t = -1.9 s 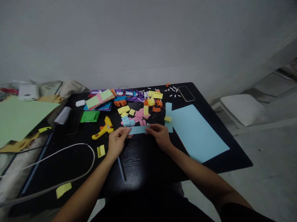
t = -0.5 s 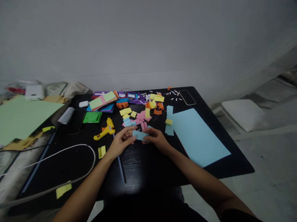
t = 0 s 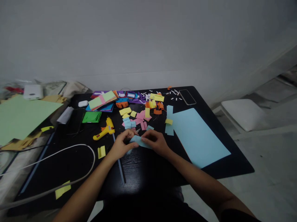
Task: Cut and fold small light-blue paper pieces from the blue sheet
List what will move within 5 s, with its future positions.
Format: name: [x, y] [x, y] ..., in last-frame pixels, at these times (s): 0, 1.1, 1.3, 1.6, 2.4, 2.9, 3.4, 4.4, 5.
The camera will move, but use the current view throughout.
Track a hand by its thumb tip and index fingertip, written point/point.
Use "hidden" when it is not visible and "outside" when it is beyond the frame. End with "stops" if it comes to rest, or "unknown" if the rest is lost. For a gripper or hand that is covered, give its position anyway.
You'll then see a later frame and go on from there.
light-blue paper strip: [139, 141] [141, 154] [141, 154] [141, 150] [135, 145] [133, 143] [134, 145] [135, 141] [126, 133]
light-blue paper piece: hidden hidden hidden hidden hidden [148, 143] [146, 145] [144, 141] [147, 135]
left hand: [139, 144]/[134, 140] [140, 148]/[139, 152] [140, 149]/[139, 152] [140, 144]/[139, 148] [137, 141]/[135, 145] [136, 139]/[135, 142] [137, 144]/[136, 143] [137, 141]/[139, 140] [132, 132]/[132, 133]
right hand: [141, 140]/[141, 138] [140, 151]/[141, 151] [140, 150]/[141, 151] [140, 146]/[141, 147] [142, 143]/[142, 142] [142, 140]/[143, 140] [143, 149]/[141, 143] [144, 141]/[140, 141] [146, 136]/[142, 134]

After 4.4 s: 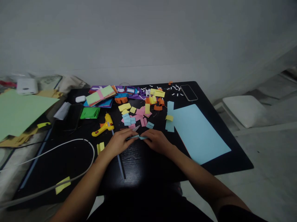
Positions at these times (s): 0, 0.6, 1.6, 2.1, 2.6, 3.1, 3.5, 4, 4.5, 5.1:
light-blue paper strip: [134, 138] [126, 130] [136, 135] [138, 135] [137, 134] [141, 136] [141, 132] [139, 134] [139, 135] [140, 138]
light-blue paper piece: [144, 138] [147, 132] [145, 139] stops
left hand: [136, 138]/[138, 137] [131, 128]/[131, 129] [139, 134]/[136, 131] [134, 133]/[136, 135] [134, 131]/[134, 126] [141, 140]/[143, 136] [142, 139]/[141, 141] [139, 135]/[135, 133] [139, 135]/[137, 136] [139, 136]/[138, 134]
right hand: [143, 138]/[140, 137] [146, 133]/[142, 130] [143, 131]/[143, 131] [146, 131]/[144, 135] [138, 142]/[139, 132] [144, 133]/[143, 131] [143, 134]/[142, 131] [142, 136]/[140, 132] [140, 137]/[139, 133] [141, 135]/[142, 133]

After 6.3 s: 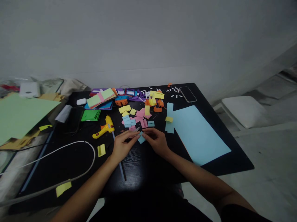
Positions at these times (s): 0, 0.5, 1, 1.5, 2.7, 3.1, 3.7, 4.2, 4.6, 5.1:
light-blue paper strip: [142, 138] [141, 139] [140, 137] [139, 135] [140, 134] [138, 133] [139, 132] [139, 132] [141, 133] [140, 136]
left hand: [139, 136]/[140, 133] [140, 136]/[140, 132] [139, 136]/[138, 137] [137, 134]/[135, 135] [138, 133]/[135, 136] [137, 132]/[134, 135] [138, 132]/[135, 135] [138, 132]/[135, 136] stops
right hand: [142, 135]/[142, 132] [142, 136]/[141, 135] [141, 136]/[141, 137] [141, 137]/[144, 134] [141, 135]/[145, 130] [139, 139]/[142, 134] [142, 135]/[145, 129] [142, 133]/[143, 136] stops

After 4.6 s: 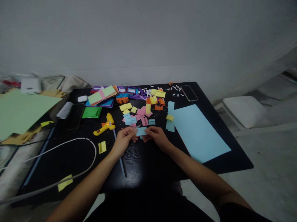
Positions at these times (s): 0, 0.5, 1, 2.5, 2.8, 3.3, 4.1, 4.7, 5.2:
light-blue paper strip: [142, 131] [141, 134] [141, 135] [141, 132] [139, 133] [139, 136] [138, 137] stops
left hand: [139, 130]/[137, 134] [139, 131]/[137, 135] [140, 132]/[139, 136] [140, 137]/[141, 128] [137, 134]/[140, 131] [136, 134]/[142, 132] [139, 135]/[143, 133] [138, 133]/[139, 133] [139, 133]/[139, 133]
right hand: [144, 130]/[144, 134] [143, 131]/[144, 136] [143, 131]/[143, 135] [145, 130]/[143, 126] [142, 134]/[141, 129] [142, 134]/[142, 133] [141, 135]/[141, 133] [140, 136]/[140, 133] [140, 138]/[141, 134]

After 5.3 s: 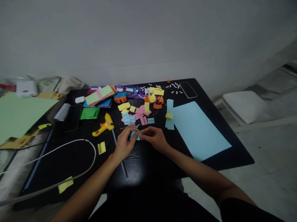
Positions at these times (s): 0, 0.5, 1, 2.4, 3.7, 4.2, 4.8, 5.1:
light-blue paper strip: [135, 136] [137, 136] [137, 136] [142, 141] [140, 144] [137, 147] [138, 143] [138, 143]
left hand: [138, 133]/[138, 132] [138, 134]/[139, 132] [138, 135]/[140, 133] [137, 143]/[143, 136] [136, 140]/[139, 144] [139, 141]/[140, 140] stops
right hand: [139, 137]/[140, 134] [139, 136]/[141, 132] [139, 135]/[141, 132] [142, 135]/[142, 127] [143, 145]/[144, 143] [142, 144]/[139, 147] [140, 138]/[141, 135] [140, 138]/[141, 134]

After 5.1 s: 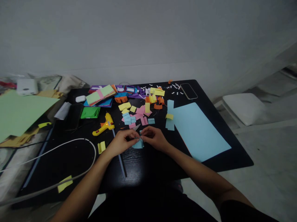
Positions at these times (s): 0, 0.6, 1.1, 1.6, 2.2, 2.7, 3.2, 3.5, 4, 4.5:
right hand: [140, 138]/[141, 134] [141, 137]/[140, 135] [141, 137]/[140, 135] [142, 141]/[138, 135] [141, 141]/[138, 140] [140, 143]/[138, 141] [139, 144]/[140, 140] [139, 142]/[140, 140] stops

